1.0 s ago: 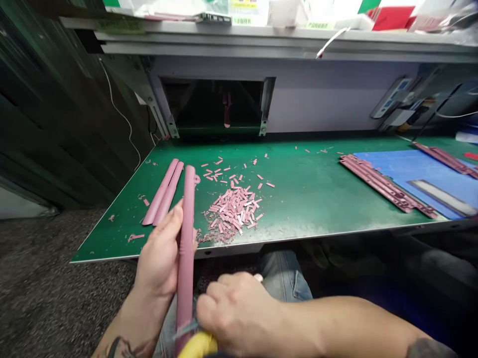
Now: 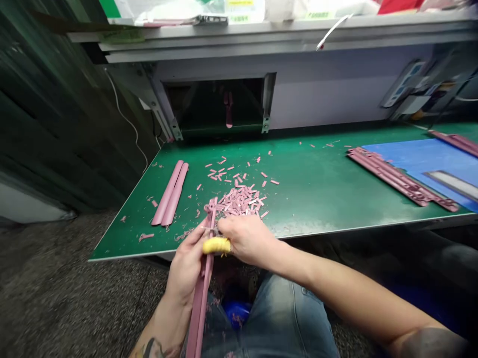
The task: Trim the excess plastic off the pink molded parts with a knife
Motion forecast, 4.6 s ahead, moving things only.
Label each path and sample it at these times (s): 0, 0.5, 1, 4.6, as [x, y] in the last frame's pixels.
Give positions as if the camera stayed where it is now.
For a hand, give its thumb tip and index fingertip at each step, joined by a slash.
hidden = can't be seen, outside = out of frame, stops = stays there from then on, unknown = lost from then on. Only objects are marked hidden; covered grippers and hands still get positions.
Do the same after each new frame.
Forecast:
small trimming knife: [217, 233] [217, 333] [217, 235] [251, 254]
long pink molded part: [204, 278] [182, 255] [193, 274] [153, 235]
left hand: [210, 233]/[208, 219] [185, 204]/[185, 194] [199, 233]/[199, 219] [186, 261]/[178, 234]
right hand: [205, 246]/[224, 238] outside/[222, 331] [209, 244]/[230, 234] [216, 283]/[223, 275]

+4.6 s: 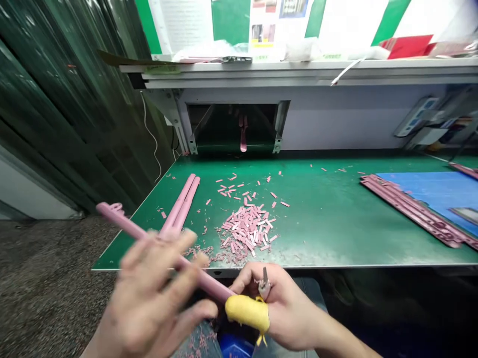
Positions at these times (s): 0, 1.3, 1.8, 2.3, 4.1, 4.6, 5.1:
small trimming knife: [264, 285] [232, 299] [228, 287] [229, 276] hidden [253, 308] [239, 256]
long pink molded part: [168, 253] [134, 329] [172, 329] [146, 323] [205, 312] [213, 305] [216, 310]
left hand: [196, 284]/[197, 257] [191, 322]/[212, 294] [198, 317]/[219, 281] [192, 316]/[214, 279] [215, 269]/[210, 235] [224, 270]/[210, 239] [232, 276]/[225, 243]
right hand: [226, 315]/[232, 306] [234, 297]/[244, 306] [223, 286]/[240, 293] [218, 287]/[238, 282] unknown

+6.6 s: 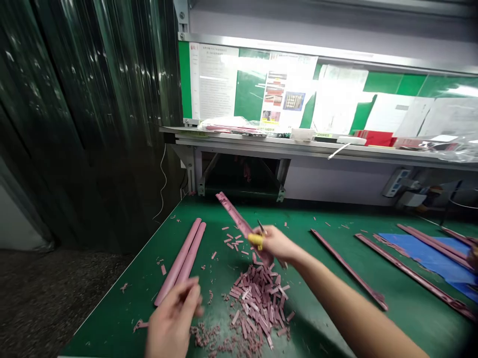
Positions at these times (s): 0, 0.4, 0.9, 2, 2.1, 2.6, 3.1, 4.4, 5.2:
small trimming knife: [263, 232] [283, 334] [297, 341] outside outside [274, 341] [253, 319] [287, 281] [263, 321]
long pink molded part: [240, 223] [248, 326] outside outside outside outside outside outside outside
right hand: [246, 239]/[248, 246] [258, 343]/[253, 333] [301, 339]/[281, 326] outside outside [280, 354]/[258, 324] [247, 342]/[266, 338] [288, 294]/[280, 279] [246, 333]/[266, 328]

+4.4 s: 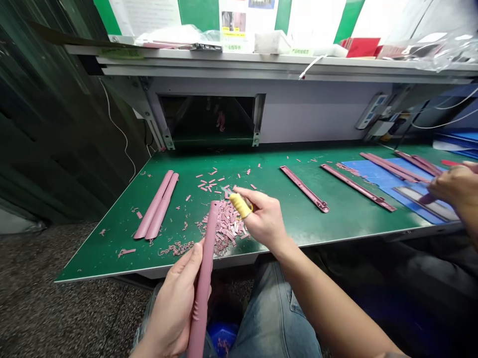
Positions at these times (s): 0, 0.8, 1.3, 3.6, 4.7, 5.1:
small trimming knife: [236, 195] [220, 229] [200, 281] outside [372, 269] [370, 244]
long pink molded part: [203, 286] [194, 290] [190, 296] [137, 332] [326, 157] [266, 253]
left hand: [203, 244]/[209, 247] [204, 252]/[204, 245] [202, 236]/[201, 232] [117, 343]/[163, 294] [326, 167]/[330, 150] [284, 275]/[340, 257]
right hand: [235, 203]/[232, 195] [204, 237]/[224, 233] [194, 301]/[210, 287] outside [360, 287]/[337, 240] [370, 275]/[330, 274]

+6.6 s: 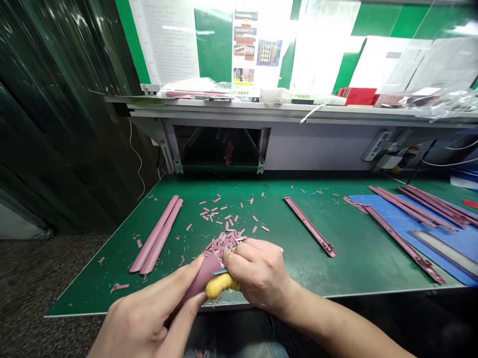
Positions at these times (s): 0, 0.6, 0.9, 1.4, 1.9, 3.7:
small trimming knife: [225, 271] [244, 228] [198, 294] [203, 280] [203, 350] [245, 164]
long pink molded part: [178, 303] [188, 266] [182, 258] [183, 261] [185, 254] hidden
long pink molded part: [229, 152] [229, 152] [229, 152] [229, 152] [229, 152] [235, 178]
left hand: [197, 307]/[207, 263] [197, 265]/[196, 254] [187, 233]/[189, 233] [179, 234]/[195, 226] [191, 236]/[191, 228] [213, 217]/[199, 192]
right hand: [224, 264]/[231, 270] [228, 242]/[225, 242] [172, 350]/[200, 304] [178, 351]/[197, 301] outside [227, 164]/[225, 173]

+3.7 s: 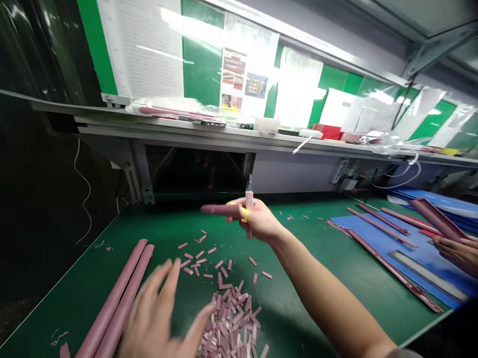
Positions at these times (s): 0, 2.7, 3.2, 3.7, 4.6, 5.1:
small trimming knife: [249, 202] [250, 356] outside [265, 341] outside [233, 304]
long pink molded part: [226, 210] outside outside outside outside outside
left hand: [216, 294]/[191, 252] outside unknown
right hand: [228, 203]/[223, 213] outside/[243, 357] outside [263, 353]/outside outside [213, 355]/[225, 311]

